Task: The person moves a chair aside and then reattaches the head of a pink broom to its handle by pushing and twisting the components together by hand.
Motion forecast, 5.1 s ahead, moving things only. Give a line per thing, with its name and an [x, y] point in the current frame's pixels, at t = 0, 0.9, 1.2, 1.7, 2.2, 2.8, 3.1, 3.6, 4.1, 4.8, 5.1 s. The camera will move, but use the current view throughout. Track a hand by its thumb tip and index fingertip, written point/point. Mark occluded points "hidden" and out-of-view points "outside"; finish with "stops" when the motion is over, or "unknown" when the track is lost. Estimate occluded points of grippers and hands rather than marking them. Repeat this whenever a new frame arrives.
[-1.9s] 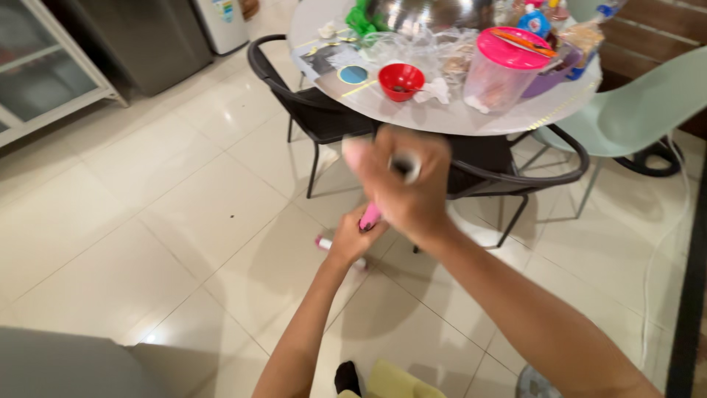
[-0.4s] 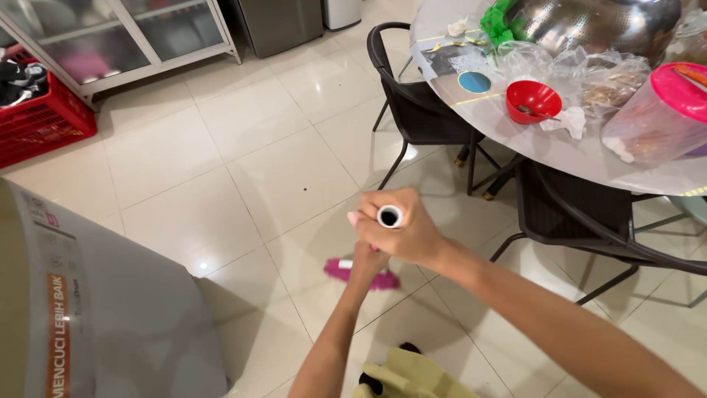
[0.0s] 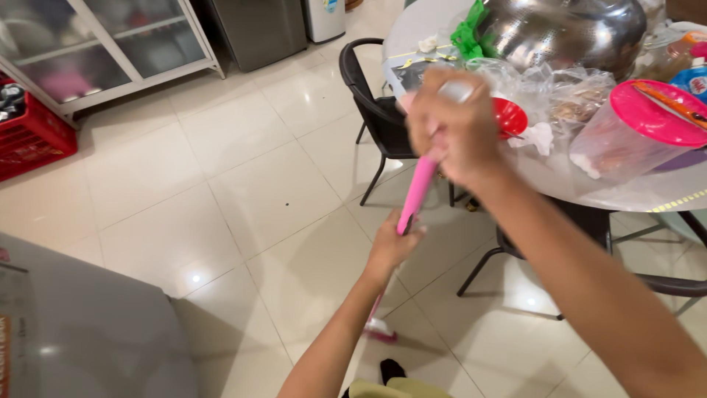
pink broom: [402, 230] [421, 206] [388, 197] [338, 187] [278, 172] [260, 182] [254, 137] [291, 137] [327, 76] [359, 105] [376, 61]
left hand: [423, 229]/[412, 216] [419, 213]/[417, 194] [403, 199]/[397, 187] [353, 206]/[353, 187] [304, 170]/[302, 165] [278, 197]/[273, 176] [279, 151]/[268, 137] [307, 164]/[307, 152] [347, 89]/[341, 79] [371, 119]/[369, 107] [392, 87]/[385, 84]
right hand: [418, 103]/[444, 123] [427, 96]/[449, 110] [379, 174]/[406, 176] [342, 51]/[364, 72] [237, 140]/[265, 142] [221, 132]/[241, 133] [209, 60]/[226, 68] [279, 66]/[295, 65] [309, 37]/[321, 36] [349, 70]/[364, 63] outside

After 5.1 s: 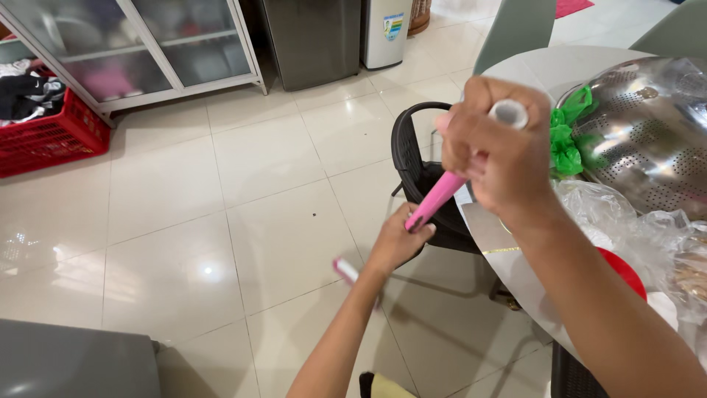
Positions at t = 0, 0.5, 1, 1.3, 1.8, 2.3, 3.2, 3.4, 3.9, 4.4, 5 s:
pink broom: [412, 226] [379, 233] [346, 202] [305, 172] [200, 156] [202, 95] [266, 66] [274, 53] [286, 72] [316, 84] [294, 51]
left hand: [430, 228]/[421, 219] [398, 225]/[393, 212] [371, 216]/[374, 198] [341, 182]/[340, 167] [240, 178]/[247, 166] [247, 121]/[249, 117] [307, 94]/[307, 88] [319, 90]/[314, 88] [321, 99]/[318, 81] [348, 123]/[343, 105] [328, 100]/[321, 83]
right hand: [453, 123]/[488, 145] [371, 206]/[401, 207] [331, 91]/[352, 94] [261, 117]/[272, 120] [170, 55]/[186, 61] [121, 2]/[141, 12] [208, 9]/[233, 9] outside [246, 46]/[263, 38] outside outside

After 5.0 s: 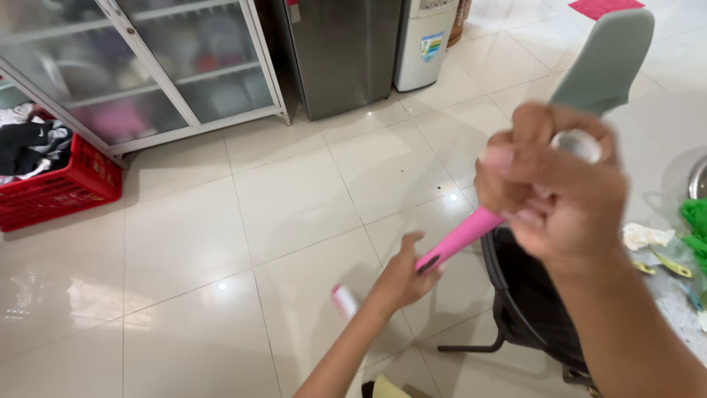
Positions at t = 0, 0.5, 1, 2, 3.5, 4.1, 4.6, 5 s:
pink broom: [425, 265] [390, 271] [328, 186] [297, 157] [417, 192] [407, 206] [334, 204] [312, 162]
left hand: [440, 271]/[420, 234] [424, 270]/[425, 250] [362, 206]/[362, 177] [331, 180]/[333, 165] [441, 206]/[430, 194] [421, 214]/[423, 190] [350, 219]/[360, 208] [346, 163]/[346, 165]
right hand: [516, 160]/[558, 188] [381, 262]/[410, 261] [313, 15]/[351, 59] [265, 18]/[310, 43] [448, 70]/[465, 94] [382, 156]/[403, 174] [330, 107]/[361, 121] [265, 132]/[285, 126]

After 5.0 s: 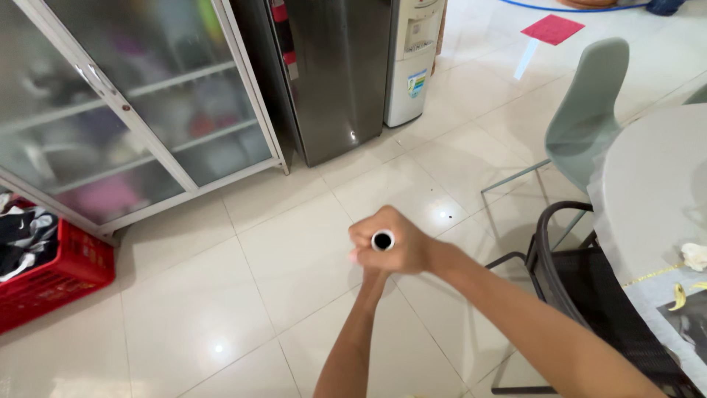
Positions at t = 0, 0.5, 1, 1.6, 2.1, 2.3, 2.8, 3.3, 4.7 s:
pink broom: [379, 252] [342, 219] [339, 181] [372, 164] [347, 124] [330, 151] [309, 98] [266, 89] [278, 61]
left hand: [395, 235]/[394, 236] [356, 235]/[354, 218] [362, 175]/[362, 175] [402, 179]/[396, 160] [365, 158]/[365, 143] [345, 184]/[348, 170] [345, 122]/[344, 114] [288, 123]/[296, 113] [305, 88]/[307, 89]
right hand: [361, 253]/[386, 243] [359, 122]/[379, 127] [318, 166]/[338, 153] [337, 115]/[349, 120] [345, 5]/[369, 15] [331, 59]/[357, 63] [251, 51]/[266, 51] [252, 19]/[272, 27] [231, 17]/[245, 10]

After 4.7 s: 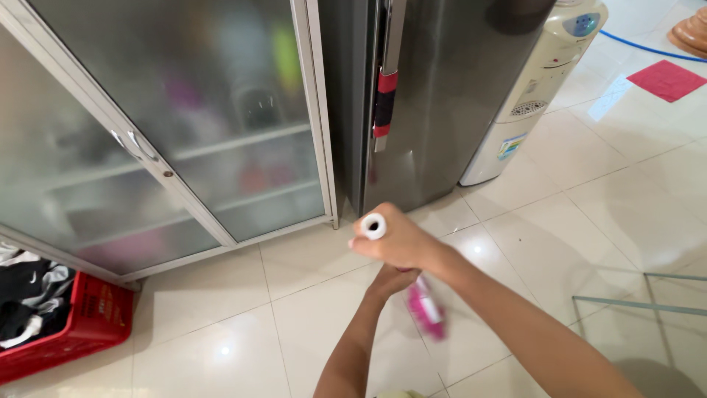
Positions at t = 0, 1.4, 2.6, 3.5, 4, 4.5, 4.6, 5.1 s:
pink broom: [403, 265] [342, 176] [376, 151] [430, 151] [463, 159] [490, 155] [500, 148] [527, 131]
left hand: [421, 267]/[421, 262] [345, 196]/[354, 188] [390, 173]/[393, 157] [448, 176]/[449, 165] [469, 186]/[462, 179] [493, 178]/[494, 178] [508, 173]/[507, 174] [529, 167]/[514, 167]
right hand: [356, 244]/[389, 242] [371, 142]/[387, 156] [420, 85]/[445, 99] [432, 98]/[457, 110] [550, 50]/[559, 71] [506, 106]/[528, 113] [509, 107]/[538, 115] [634, 26]/[649, 48]

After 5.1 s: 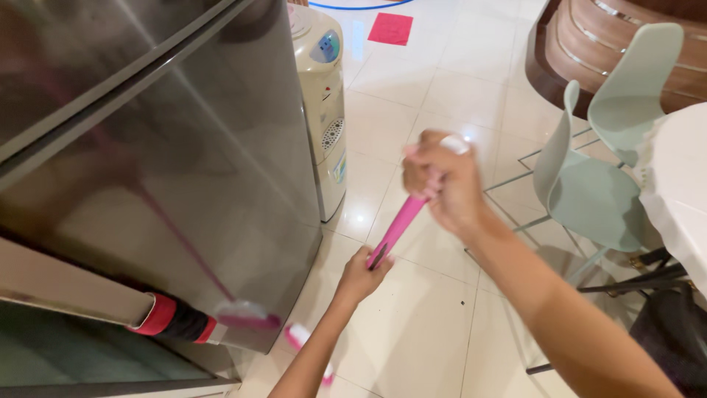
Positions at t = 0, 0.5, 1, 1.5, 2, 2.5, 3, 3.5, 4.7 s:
pink broom: [372, 262] [356, 236] [343, 221] [308, 248] [325, 216] [320, 247] [322, 214] [321, 247] [324, 233]
left hand: [394, 259]/[379, 262] [366, 241]/[368, 228] [378, 226]/[365, 217] [334, 243]/[332, 230] [365, 215]/[355, 219] [342, 250]/[348, 228] [360, 215]/[358, 206] [347, 250]/[353, 232] [352, 237]/[350, 232]
right hand: [411, 151]/[444, 172] [358, 206]/[385, 205] [357, 103]/[378, 132] [277, 200]/[293, 221] [320, 118]/[336, 141] [301, 172]/[312, 194] [302, 88]/[322, 127] [302, 174]/[316, 192] [286, 220]/[311, 232]

